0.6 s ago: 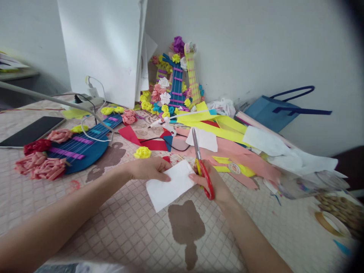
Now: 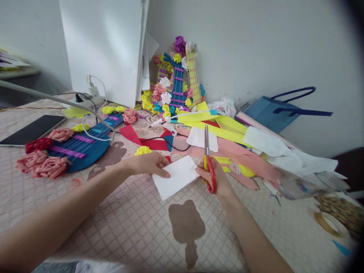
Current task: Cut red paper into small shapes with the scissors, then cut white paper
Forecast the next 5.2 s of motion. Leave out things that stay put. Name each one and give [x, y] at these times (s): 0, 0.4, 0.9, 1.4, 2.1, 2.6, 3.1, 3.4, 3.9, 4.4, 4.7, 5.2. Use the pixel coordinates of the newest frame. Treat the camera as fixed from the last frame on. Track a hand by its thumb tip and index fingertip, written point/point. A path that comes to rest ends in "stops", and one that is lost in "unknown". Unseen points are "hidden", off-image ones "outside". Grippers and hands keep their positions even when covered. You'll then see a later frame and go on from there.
red and yellow scissors: [208, 162] [210, 161] [223, 156] [234, 154] [216, 157] [211, 159] [215, 160] stops
folded white paper piece: [176, 177] [177, 173] [181, 154] [182, 150] stops
white paper sheet: [201, 139] [201, 139] [201, 139] [204, 139] [183, 143] [169, 153] [175, 156] [180, 157] [178, 186] [181, 158] [179, 158] [181, 156]
left hand: [173, 177]/[171, 176] [170, 173]/[170, 171] [180, 149]/[179, 149] [198, 135]/[191, 129] [174, 124]/[180, 125] [158, 136]/[166, 133] [166, 143]/[163, 137] [168, 149]/[166, 139] [174, 168]/[176, 168] [169, 148]/[167, 151] [169, 148]/[165, 151] [166, 148]/[165, 145]
right hand: [194, 168]/[203, 164] [196, 166]/[205, 163] [206, 157]/[212, 160] [216, 155]/[222, 159] [214, 162]/[220, 158] [207, 158]/[204, 155] [187, 159]/[185, 156] [192, 158]/[190, 153] [190, 178]/[180, 174] [190, 160]/[187, 157] [191, 161]/[188, 156] [197, 159]/[197, 152]

